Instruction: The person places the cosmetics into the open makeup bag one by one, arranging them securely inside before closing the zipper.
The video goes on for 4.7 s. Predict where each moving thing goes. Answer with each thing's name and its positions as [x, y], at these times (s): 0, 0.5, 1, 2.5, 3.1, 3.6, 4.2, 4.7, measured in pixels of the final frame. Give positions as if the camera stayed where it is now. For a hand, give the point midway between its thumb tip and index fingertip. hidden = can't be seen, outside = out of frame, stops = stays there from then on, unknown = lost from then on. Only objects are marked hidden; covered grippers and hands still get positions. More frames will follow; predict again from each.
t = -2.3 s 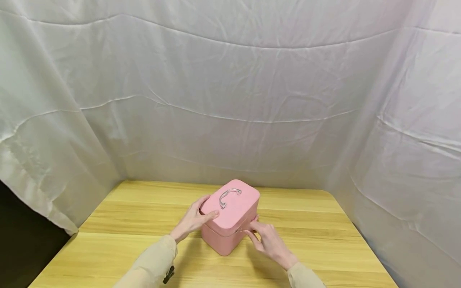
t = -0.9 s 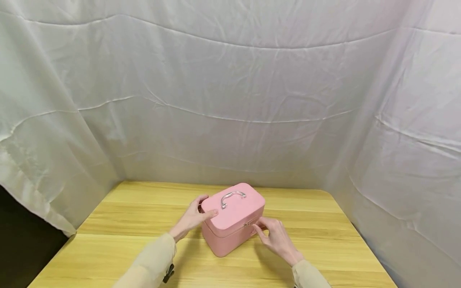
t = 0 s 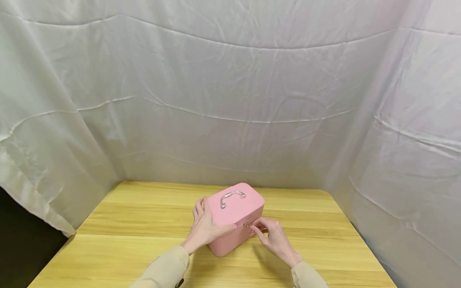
pink makeup case with silver handle: [233, 218] [232, 218] [232, 218] [223, 218] stops
left hand: [220, 210] [219, 209] [217, 209] [204, 203] [205, 201] [204, 203] [205, 202] [205, 199]

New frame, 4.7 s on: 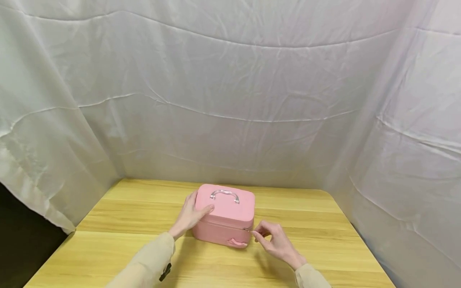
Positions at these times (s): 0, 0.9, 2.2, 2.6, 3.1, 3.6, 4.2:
left hand: [206, 198] [207, 197] [207, 194] [208, 193] [200, 190] [202, 194] [213, 199]

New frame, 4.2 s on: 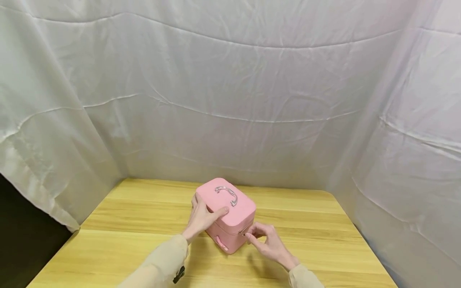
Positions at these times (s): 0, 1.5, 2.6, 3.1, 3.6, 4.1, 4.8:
left hand: [216, 199] [215, 196] [218, 198] [224, 205] [225, 203] [225, 200] [225, 199]
right hand: [248, 236] [247, 236] [258, 232] [258, 232] [253, 234] [249, 236] [243, 239]

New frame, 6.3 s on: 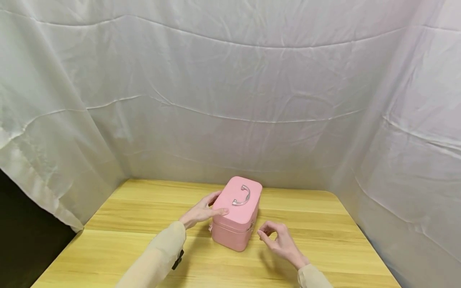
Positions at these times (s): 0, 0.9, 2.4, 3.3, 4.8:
right hand: [260, 233] [262, 228] [260, 221] [254, 211] [255, 208]

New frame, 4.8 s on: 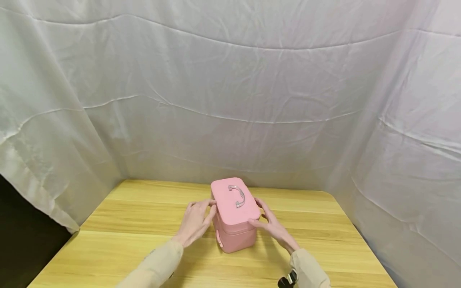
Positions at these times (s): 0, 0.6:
left hand: [218, 205] [213, 188]

